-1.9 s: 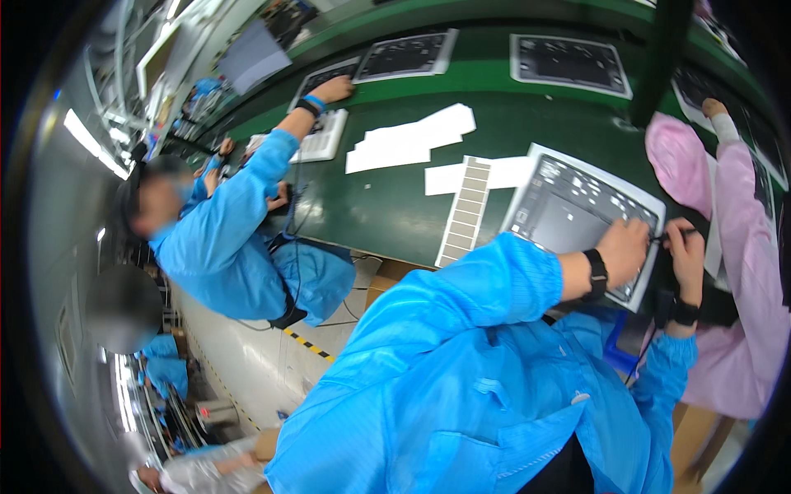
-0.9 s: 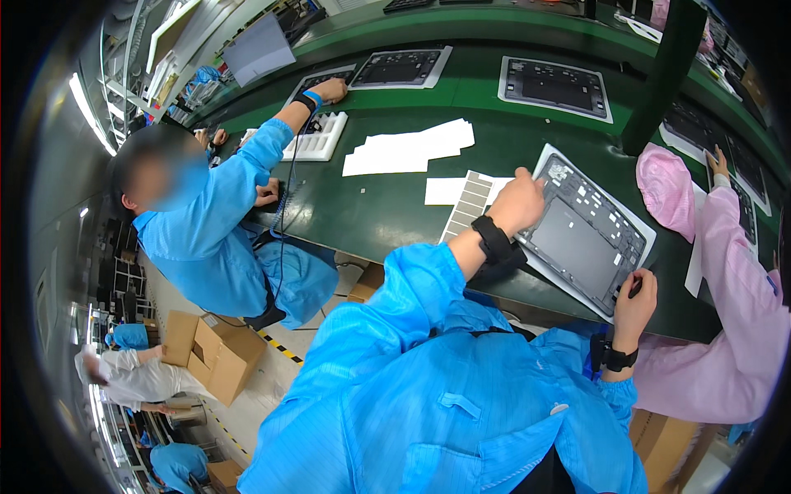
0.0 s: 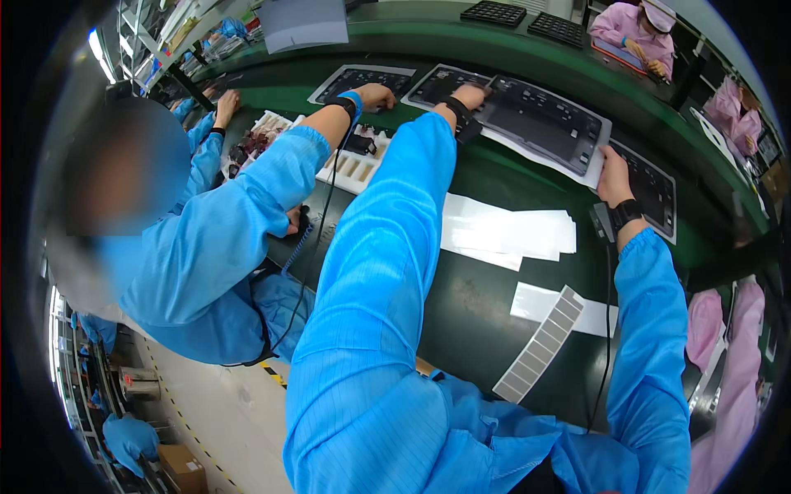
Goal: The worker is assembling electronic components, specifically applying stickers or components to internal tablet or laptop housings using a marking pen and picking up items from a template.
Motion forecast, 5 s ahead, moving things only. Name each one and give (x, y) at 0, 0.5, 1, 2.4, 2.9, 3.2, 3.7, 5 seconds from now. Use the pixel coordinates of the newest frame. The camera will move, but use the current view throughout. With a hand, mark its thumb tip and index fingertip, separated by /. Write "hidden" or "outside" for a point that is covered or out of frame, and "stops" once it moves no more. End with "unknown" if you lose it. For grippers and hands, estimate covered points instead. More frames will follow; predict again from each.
dark tablet housing on protective film: (541, 123) (563, 143) (570, 149) (423, 104) stops
dark tablet housing on protective film: (440, 85) (440, 85) (465, 94) (418, 58) (457, 58) (483, 65) (570, 111) (678, 419)
dark tablet housing on protective film: (646, 188) (646, 188) (646, 188) (579, 153) (593, 161) (624, 195) (654, 355) (638, 417)
left hand: (494, 89)/(489, 92) (411, 98)/(391, 102) (411, 88)/(408, 89) (318, 40)/(312, 44) (352, 6)/(363, 14) (367, 6)/(378, 12) (455, 5)/(470, 15) (742, 292)/(740, 311)
right hand: (599, 145)/(592, 145) (617, 160)/(615, 159) (620, 170)/(618, 168) (635, 175)/(641, 171) (643, 182)/(648, 176) (671, 225)/(678, 219) (664, 416)/(667, 416) (727, 384)/(726, 364)

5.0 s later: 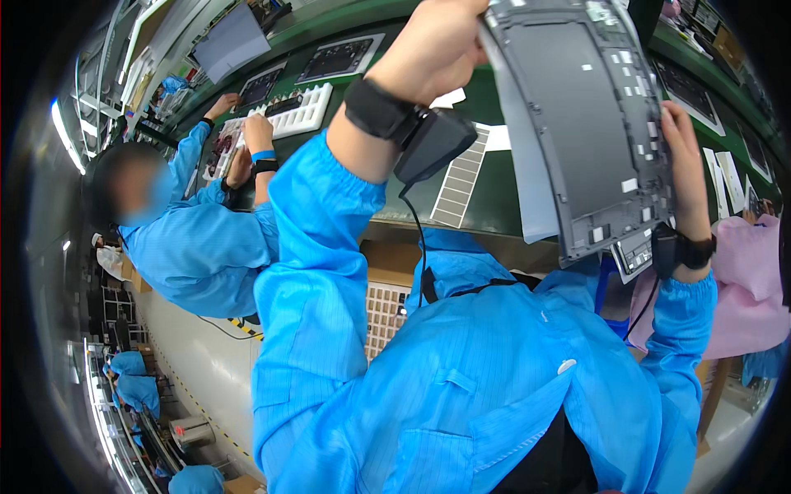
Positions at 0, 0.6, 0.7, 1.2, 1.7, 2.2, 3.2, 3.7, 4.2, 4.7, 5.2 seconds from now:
dark tablet housing on protective film: (583, 123) (519, 180) (523, 180) (467, 165) stops
strip sheet of gray stickers: (461, 177) (461, 177) (461, 177) (461, 177) (401, 184) (398, 184) (373, 169) (373, 169) (373, 169) (373, 169) (389, 185)
black tweezers: hidden hidden hidden (497, 112) (457, 118) (420, 125) (426, 117) (472, 183) (465, 188) (462, 188) (481, 165)
left hand: outside/(528, 2) (445, 219)/(462, 189) (451, 222)/(466, 192) (417, 224)/(415, 196) (419, 188)/(412, 155) (423, 188)/(414, 159) (420, 185)/(416, 160) (419, 203)/(419, 183) unknown
right hand: (665, 114)/(653, 105) (561, 140)/(566, 141) (563, 139)/(568, 138) (488, 121)/(493, 117) (493, 83)/(490, 85) (409, 121)/(418, 131) (417, 112)/(416, 116) (464, 170)/(464, 175) (454, 180)/(455, 184) (450, 182)/(452, 186) (477, 178)/(476, 170)

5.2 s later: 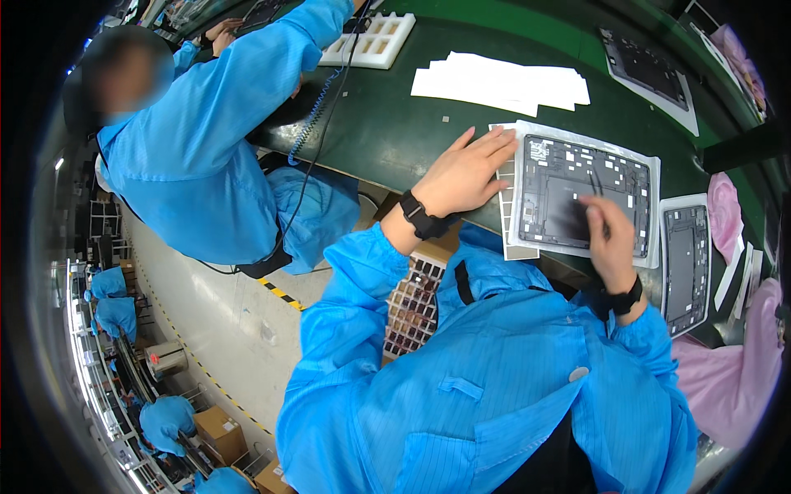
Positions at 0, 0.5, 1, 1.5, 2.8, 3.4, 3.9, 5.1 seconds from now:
strip sheet of gray stickers: (508, 194) (491, 163) (476, 175) (482, 182) stops
black tweezers: (598, 198) (607, 231) (611, 169) (487, 148) (487, 150) (563, 151) (663, 206) (689, 217)
left hand: (505, 181)/(518, 147) (508, 184)/(479, 153) (508, 195)/(499, 165) (491, 206)/(485, 176) (491, 207)/(484, 177) (482, 203)/(481, 177) (538, 228)/(544, 208) (630, 260)/(629, 250)
right hand: (589, 211)/(589, 199) (598, 232)/(598, 212) (608, 162)/(589, 156) (484, 143)/(480, 147) (481, 148)/(477, 149) (560, 143)/(547, 141) (665, 198)/(656, 190) (686, 210)/(679, 209)

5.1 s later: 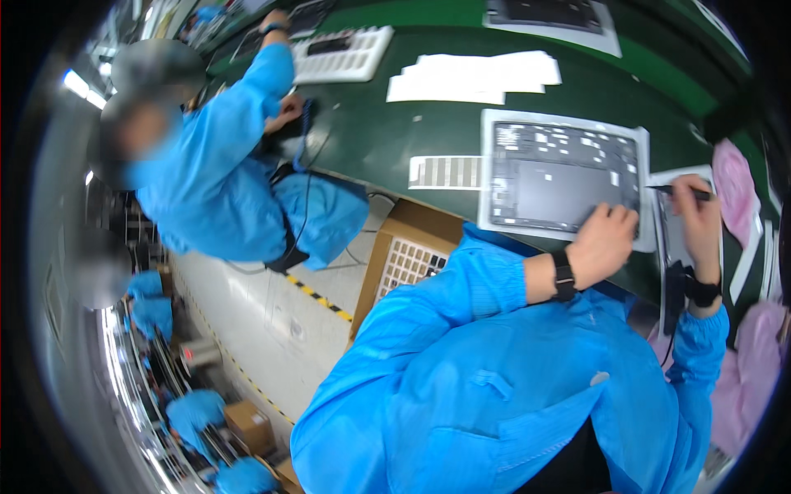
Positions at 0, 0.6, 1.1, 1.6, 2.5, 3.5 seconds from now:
black tweezers: (681, 190) (448, 143) (449, 149) (455, 143) (655, 161) hidden
left hand: (620, 245)/(619, 233) (444, 214)/(444, 203) (448, 206)/(445, 182) (449, 206)/(448, 183) (618, 240)/(624, 206) (628, 204)/(625, 171)
right hand: (675, 182)/(669, 183) (443, 135)/(443, 143) (443, 143)/(445, 151) (452, 134)/(448, 136) (650, 156)/(646, 159) unknown

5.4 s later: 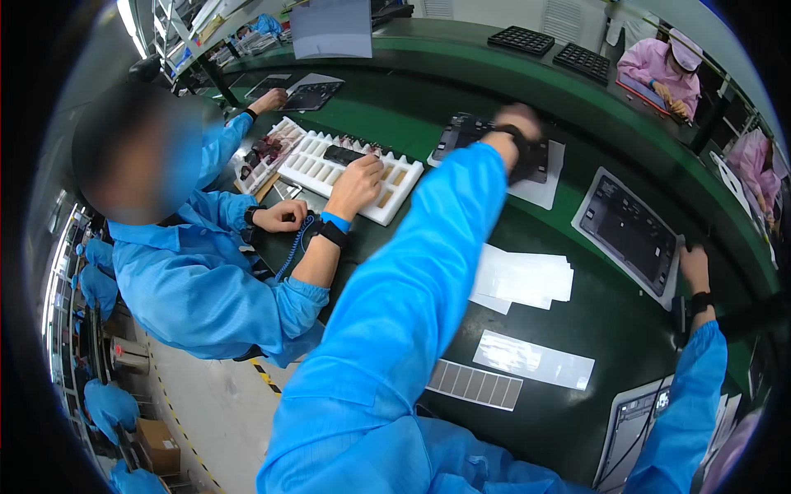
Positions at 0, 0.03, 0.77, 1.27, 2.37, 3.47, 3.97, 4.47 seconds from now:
dark tablet housing on protective film: (628, 231) (621, 227) (603, 202) stops
dark tablet housing on protective film: (492, 148) (492, 148) (505, 125) (656, 307) (534, 382) (523, 393) stops
black tweezers: (685, 243) (683, 235) (645, 410) (566, 372) (625, 391) (449, 363) (451, 363) (534, 392)
left hand: (517, 132)/(512, 129) (496, 120)/(491, 118) (456, 87)/(452, 82) (581, 218)/(584, 241) (463, 386)/(457, 375) (457, 413)/(454, 387) (456, 412)/(453, 387) (448, 408)/(450, 389)
right hand: (672, 231)/(680, 234) (677, 232)/(685, 236) (631, 401)/(623, 417) (618, 345)/(569, 334) (617, 390)/(624, 387) (437, 358)/(441, 360) (438, 358)/(443, 358) (519, 382)/(516, 374)

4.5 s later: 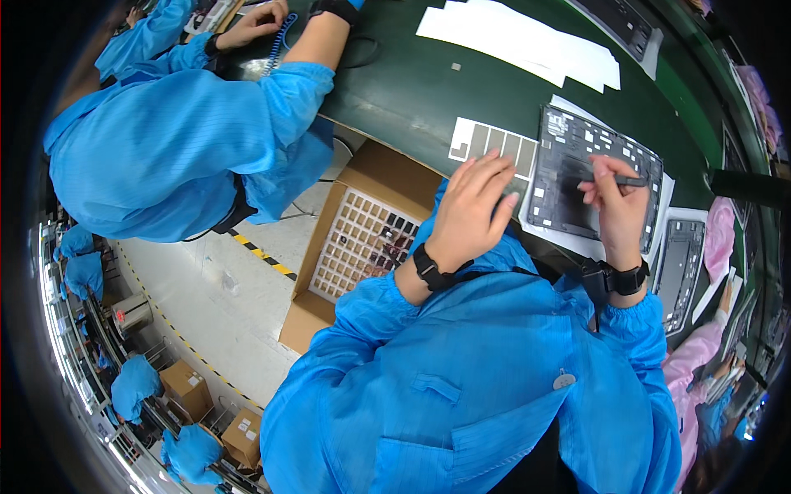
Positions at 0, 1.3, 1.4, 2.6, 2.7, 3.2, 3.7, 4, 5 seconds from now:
black tweezers: (613, 179) (581, 205) (581, 205) (572, 142) (527, 126) (517, 134) (516, 134) (512, 134) (538, 120)
left hand: (514, 200)/(515, 173) (534, 189)/(523, 191) (533, 189)/(522, 191) (511, 190)/(505, 169) (511, 193)/(507, 160) (510, 191)/(507, 160) (509, 191)/(506, 161) (508, 190)/(507, 162) (513, 191)/(516, 163)
right hand: (598, 163)/(589, 157) (570, 194)/(567, 192) (570, 194)/(567, 192) (566, 129)/(551, 136) (521, 117)/(512, 125) (507, 125)/(501, 133) (508, 124)/(500, 129) (503, 125)/(499, 131) (527, 113)/(520, 114)

